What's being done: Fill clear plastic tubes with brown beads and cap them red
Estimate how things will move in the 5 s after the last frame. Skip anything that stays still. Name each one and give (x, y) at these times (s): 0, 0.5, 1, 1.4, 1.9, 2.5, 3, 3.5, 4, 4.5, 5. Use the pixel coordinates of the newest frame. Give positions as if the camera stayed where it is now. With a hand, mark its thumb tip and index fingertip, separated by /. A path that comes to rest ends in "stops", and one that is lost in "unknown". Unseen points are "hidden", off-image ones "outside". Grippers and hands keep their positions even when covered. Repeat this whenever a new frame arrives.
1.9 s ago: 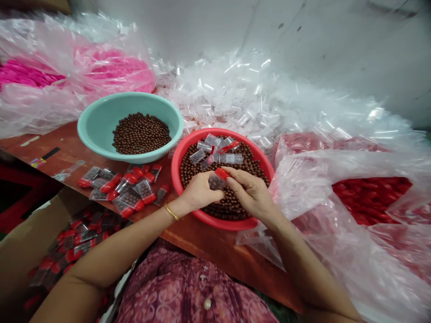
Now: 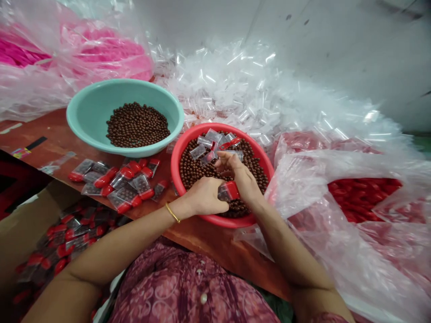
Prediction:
clear plastic tube: (224, 192) (221, 190) (103, 212) hidden hidden hidden hidden hidden hidden hidden hidden
red cap: (233, 190) (230, 188) (112, 208) hidden hidden hidden hidden hidden hidden hidden hidden
clear plastic tube: (206, 160) (206, 160) (206, 160) (206, 160) (217, 164) (231, 170) (230, 169) (224, 175) stops
red cap: (232, 144) (232, 144) (237, 144) (241, 144) (251, 159) (254, 158) (250, 159) (244, 176) (245, 174) (247, 172) (244, 165)
left hand: (224, 203)/(220, 201) (218, 196)/(216, 195) (97, 205)/(100, 207) (202, 170)/(204, 169) (203, 164)/(199, 167) (233, 176)/(234, 172) (243, 179)/(236, 169) (233, 189)/(230, 175) (228, 186)/(228, 174) (231, 184)/(228, 176) (228, 183)/(229, 174)
right hand: (235, 154)/(216, 154) (239, 154)/(218, 156) (229, 149)/(224, 143) (238, 145)/(239, 142) (254, 152)/(253, 155) (258, 150)/(255, 154) (252, 152)/(249, 156) (231, 181)/(227, 173) (232, 176)/(236, 172) (242, 162)/(235, 167) (233, 169)/(229, 167)

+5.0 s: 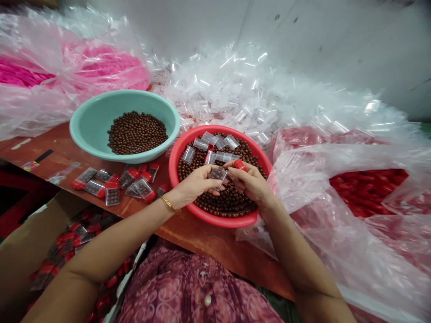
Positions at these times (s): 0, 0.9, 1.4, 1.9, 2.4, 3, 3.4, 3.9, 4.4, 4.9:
clear plastic tube: (219, 174) (218, 175) (218, 173) (216, 176) (215, 178) (222, 190) (219, 195) (136, 187) hidden hidden
red cap: (239, 165) (239, 174) (236, 167) (222, 169) (221, 171) (229, 189) (224, 195) (144, 183) hidden hidden
left hand: (224, 183)/(225, 175) (222, 189)/(226, 177) (223, 185)/(225, 176) (222, 186)/(219, 182) (224, 187)/(219, 183) (225, 200)/(221, 196) (220, 202)/(220, 197) (152, 183)/(149, 178) (206, 170)/(203, 172) (203, 178)/(198, 183)
right hand: (228, 169)/(225, 168) (226, 181)/(229, 179) (230, 173)/(232, 171) (232, 173)/(222, 161) (229, 183)/(217, 162) (242, 160)/(218, 161) (220, 161)/(206, 152) (242, 159)/(239, 160) (211, 156)/(203, 152) (234, 150)/(234, 152)

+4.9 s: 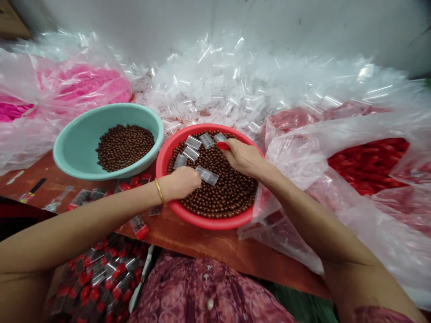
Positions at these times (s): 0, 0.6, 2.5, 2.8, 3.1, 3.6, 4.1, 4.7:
clear plastic tube: hidden (221, 175) hidden (211, 181) (209, 183) (207, 190) (208, 192) (213, 201)
red cap: (223, 145) (242, 144) (217, 176) (216, 176) (211, 180) (211, 184) (211, 187) (216, 201)
red cap: hidden hidden (210, 160) (209, 159) (204, 166) (200, 174) (204, 176) (215, 182)
left hand: (195, 182)/(191, 188) (222, 183)/(225, 176) unknown
right hand: (221, 149)/(222, 150) (234, 150)/(232, 154) (211, 165)/(208, 175) (211, 163)/(205, 174) (208, 171)/(197, 166) (204, 184)/(194, 169) (204, 193)/(198, 173) (212, 192)/(215, 204)

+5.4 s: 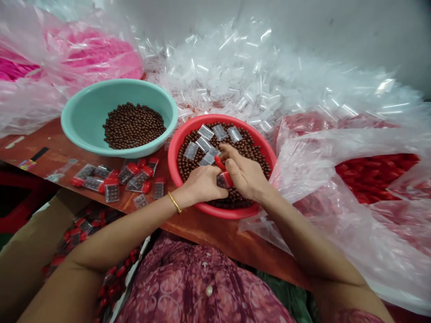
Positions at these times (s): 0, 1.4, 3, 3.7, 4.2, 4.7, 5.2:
clear plastic tube: (222, 180) (167, 162) hidden hidden hidden hidden hidden
red cap: (229, 179) (174, 156) hidden hidden hidden hidden hidden
clear plastic tube: (206, 161) (206, 161) (214, 170) (240, 159) (233, 163) (221, 162) (220, 161)
bunch of red caps: hidden hidden hidden (346, 173) (414, 141) (243, 151) (246, 153)
left hand: (223, 190)/(218, 188) (175, 164)/(174, 151) (204, 170)/(203, 174) (241, 169)/(241, 161) (237, 168)/(233, 163) (226, 174)/(223, 162) (223, 170)/(222, 159)
right hand: (222, 163)/(211, 161) (222, 173)/(224, 156) (280, 140)/(271, 139) (330, 178)/(336, 175) (357, 151)/(357, 141) (245, 146)/(242, 143) (256, 140)/(253, 134)

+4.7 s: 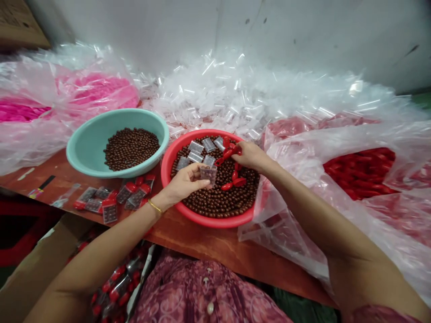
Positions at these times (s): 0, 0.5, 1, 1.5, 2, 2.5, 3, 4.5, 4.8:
clear plastic tube: (208, 174) (206, 173) (207, 174) (210, 181) (205, 176) (201, 178) (200, 180) (113, 212) hidden
red cap: hidden (246, 149) (252, 189) (231, 178) (214, 166) (210, 169) (209, 174) (121, 207) hidden
left hand: (214, 184)/(212, 173) (211, 181)/(210, 171) (213, 181)/(213, 172) (216, 191)/(217, 182) (212, 181)/(213, 175) (211, 186)/(210, 179) (206, 187)/(203, 184) (123, 211)/(110, 217) (161, 183)/(165, 181)
right hand: (234, 156)/(232, 153) (242, 149)/(240, 144) (240, 172)/(232, 170) (230, 164)/(226, 163) (222, 175)/(220, 172) (219, 182)/(209, 167) (217, 188)/(205, 172) (215, 190)/(212, 184) (218, 183)/(216, 182)

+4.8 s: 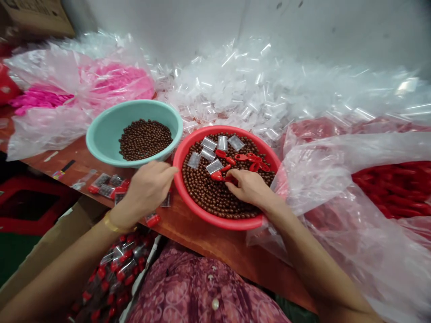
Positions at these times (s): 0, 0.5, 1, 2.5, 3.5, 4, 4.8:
clear plastic tube: (194, 161) (199, 162) hidden (222, 171) (217, 175) (214, 169) (216, 179)
red cap: (230, 179) (252, 166) (255, 164) (261, 165) (227, 167) (235, 170) (225, 172)
left hand: (172, 176)/(176, 175) (192, 164)/(206, 165) (204, 172)/(198, 175) (227, 179)/(224, 166) (227, 183)/(224, 180) (223, 178)/(220, 169) (224, 186)/(225, 180)
right hand: (229, 182)/(227, 181) (242, 164)/(243, 163) (245, 162)/(246, 163) (248, 158)/(251, 166) (225, 169)/(222, 182) (234, 158)/(225, 169) (223, 175)/(215, 178)

